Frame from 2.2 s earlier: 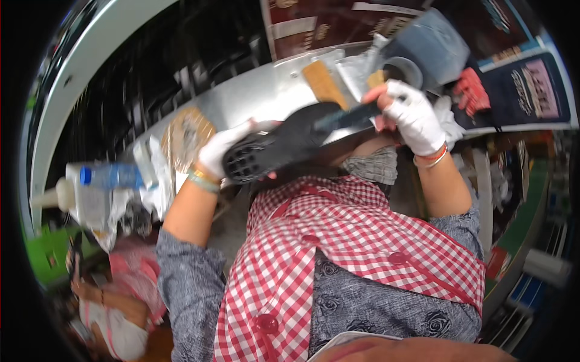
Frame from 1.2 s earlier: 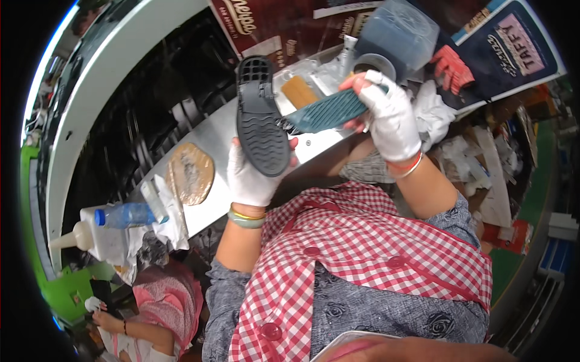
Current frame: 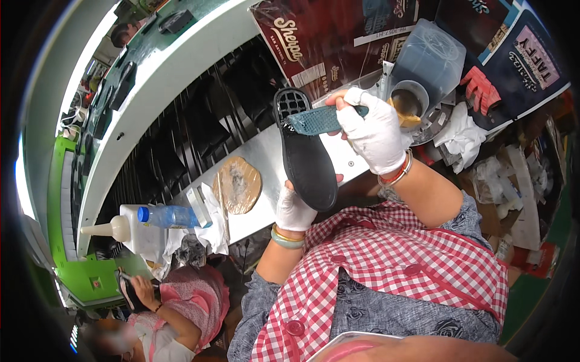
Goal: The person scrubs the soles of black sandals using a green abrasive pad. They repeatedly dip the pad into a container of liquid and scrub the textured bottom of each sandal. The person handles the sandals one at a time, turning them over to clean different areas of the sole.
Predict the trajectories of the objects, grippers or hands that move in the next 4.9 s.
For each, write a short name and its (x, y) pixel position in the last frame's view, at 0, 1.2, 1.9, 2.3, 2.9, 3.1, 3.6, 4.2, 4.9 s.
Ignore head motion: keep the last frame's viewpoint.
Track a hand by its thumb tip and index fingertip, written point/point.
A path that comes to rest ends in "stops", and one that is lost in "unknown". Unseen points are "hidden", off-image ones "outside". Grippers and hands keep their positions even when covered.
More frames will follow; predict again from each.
green abrasive pad: (319, 120) (292, 199) (263, 203) (277, 192) (307, 179) (304, 164) (301, 157) (394, 117) (409, 104)
black sandal sole: (304, 149) (313, 166) (297, 196) (293, 195) (291, 195) (293, 190) (290, 163) outside outside
black sandal sole: hidden hidden hidden hidden hidden hidden hidden (164, 25) outside
left hand: (284, 182)/(310, 154) (263, 179)/(301, 170) (258, 183)/(279, 192) (255, 179)/(274, 192) (253, 181)/(271, 190) (252, 182)/(279, 185) (252, 173)/(283, 167) outside (179, 32)/(175, 19)
right hand: (336, 101)/(327, 104) (292, 183)/(291, 186) (256, 188)/(261, 193) (269, 178)/(273, 183) (303, 161)/(306, 166) (311, 144)/(308, 148) (321, 158)/(315, 151) (420, 136)/(417, 122) (434, 104)/(428, 100)

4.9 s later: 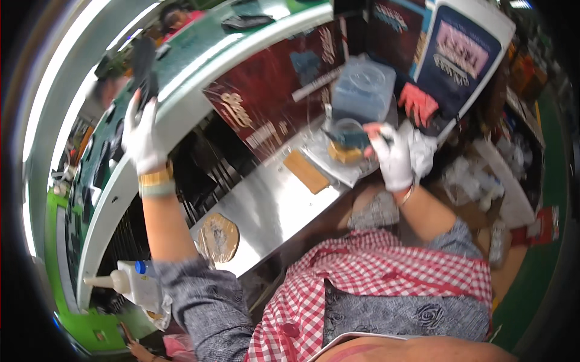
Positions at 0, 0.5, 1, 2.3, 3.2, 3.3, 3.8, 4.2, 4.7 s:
green abrasive pad: (350, 139) (357, 135) (355, 138) (299, 222) (289, 238) (289, 239) (296, 236) (331, 158) (355, 137)
black sandal sole: (143, 71) (285, 211) (288, 206) (279, 204) (305, 240) (305, 241) (303, 243) (252, 198) (284, 228)
left hand: (151, 108)/(146, 95) (285, 241)/(266, 226) (274, 214)/(290, 206) (250, 222)/(275, 201) (275, 214)/(304, 213) (278, 214)/(305, 215) (264, 215)/(306, 230) (242, 218)/(249, 200) (262, 243)/(282, 235)
right hand: (370, 132)/(366, 130) (361, 123)/(362, 124) (361, 123)/(361, 124) (304, 206)/(302, 210) (279, 226)/(285, 231) (277, 227)/(284, 231) (289, 220)/(295, 223) (349, 136)/(341, 142) (361, 122)/(359, 127)

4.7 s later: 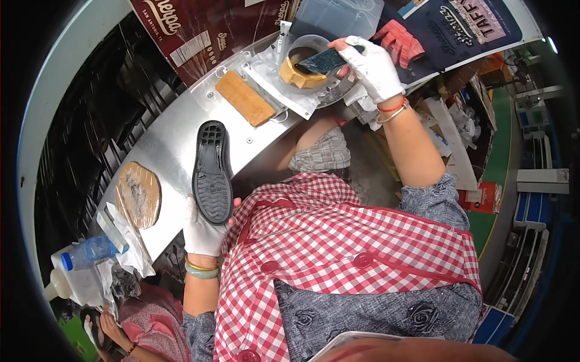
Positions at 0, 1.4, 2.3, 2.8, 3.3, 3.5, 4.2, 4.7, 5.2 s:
green abrasive pad: (324, 61) (236, 96) (232, 174) (188, 200) (182, 192) (186, 186) (199, 142) (208, 114) (280, 61)
black sandal sole: (213, 172) (216, 131) (212, 140) (204, 187) (201, 187) (198, 186) (192, 168) (195, 145) hidden
left hand: (186, 194)/(211, 180) (194, 171)/(224, 139) (178, 169)/(219, 148) (172, 176)/(198, 165) (167, 174)/(187, 177) (164, 172)/(184, 176) (160, 170)/(191, 165) (156, 162)/(191, 144) unknown
right hand: (338, 43)/(332, 49) (259, 72)/(245, 79) (237, 146)/(233, 155) (177, 182)/(183, 186) (169, 177)/(176, 180) (172, 175)/(180, 176) (210, 127)/(206, 126) (241, 118)/(233, 103) (308, 103)/(305, 74)

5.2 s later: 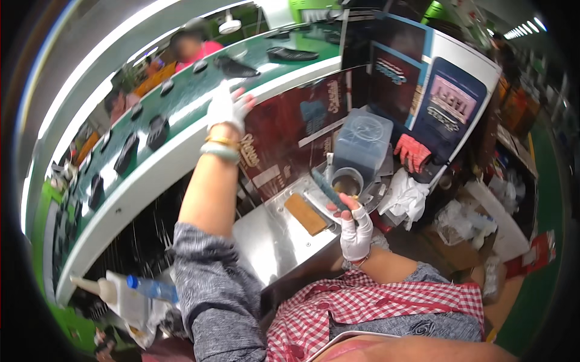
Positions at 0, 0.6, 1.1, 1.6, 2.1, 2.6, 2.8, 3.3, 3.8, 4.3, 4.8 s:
green abrasive pad: (328, 190) (331, 198) (350, 181) (359, 184) (359, 186) (306, 222) (305, 227) (307, 249) (304, 255) (292, 263) (291, 268)
black sandal sole: (158, 131) (158, 131) (130, 149) (273, 229) (287, 239) (289, 239) (291, 238) (288, 234) (296, 238) (301, 269) (308, 272)
left hand: (222, 84)/(227, 84) (150, 135)/(142, 139) (162, 118)/(149, 118) (269, 247)/(267, 231) (272, 248)/(288, 240) (259, 247)/(291, 237) (258, 247)/(292, 237) (256, 247)/(281, 228) (259, 243)/(290, 232) (271, 240)/(302, 242) (270, 243)/(303, 251)
right hand: (345, 212)/(342, 196) (352, 209)/(346, 200) (374, 178)/(367, 175) (364, 170)/(363, 172) (371, 173)/(367, 176) (319, 203)/(313, 210) (316, 208)/(311, 215) (313, 233)/(311, 239) (307, 241)/(305, 247) (283, 252)/(286, 256) (287, 256)/(290, 259)

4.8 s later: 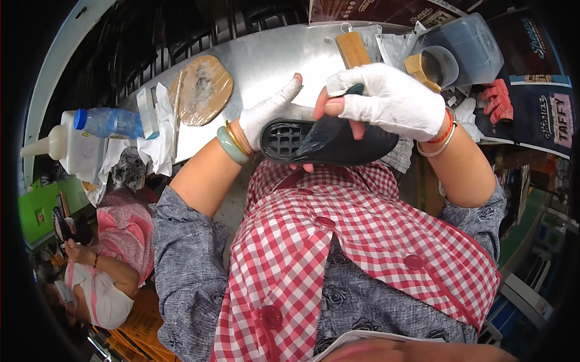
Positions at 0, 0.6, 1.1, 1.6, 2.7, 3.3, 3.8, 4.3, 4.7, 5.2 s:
green abrasive pad: (322, 131) (402, 75) (414, 63) (405, 57) (447, 66) (453, 78) (446, 78) (447, 75) (442, 75) (377, 79)
black sandal sole: (328, 141) (299, 56) (295, 94) (313, 86) (318, 73) (340, 63) (342, 68) (340, 69) (336, 73) (331, 65)
left hand: (298, 74)/(334, 108) (273, 62)/(293, 52) (259, 100)/(297, 100) (282, 91)/(314, 92) (287, 80)/(319, 80) (299, 65)/(333, 66) (308, 72)/(339, 75) (300, 74)/(334, 74) (298, 78)/(331, 78) (291, 76)/(332, 72)
right hand: (328, 109)/(324, 114) (439, 72)/(422, 68) (451, 68)/(434, 62) (441, 62)/(425, 57) (476, 71)/(466, 67) (473, 76)/(464, 73) (464, 74)/(456, 73) (464, 69)/(457, 68) (461, 68)/(453, 69) (412, 74)/(394, 73)

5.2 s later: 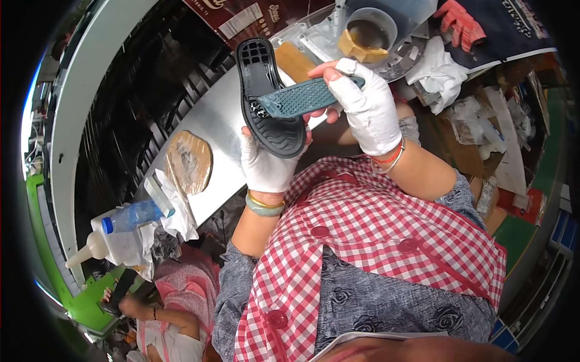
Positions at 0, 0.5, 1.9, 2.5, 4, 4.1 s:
green abrasive pad: (299, 98) (294, 98) (288, 143) (228, 169) (255, 106) (253, 105)
black sandal sole: (268, 98) (273, 100) (269, 107) (253, 156) (248, 136) (250, 134)
left hand: (239, 128)/(274, 101) (248, 134)/(283, 102) (232, 135)/(275, 114) (223, 139)/(251, 134) (209, 132)/(242, 132) (209, 131)/(242, 128)
right hand: (327, 71)/(313, 79) (316, 75)/(306, 80) (297, 115)/(290, 126) (216, 151)/(221, 156) (273, 84)/(270, 87) (270, 88)/(266, 89)

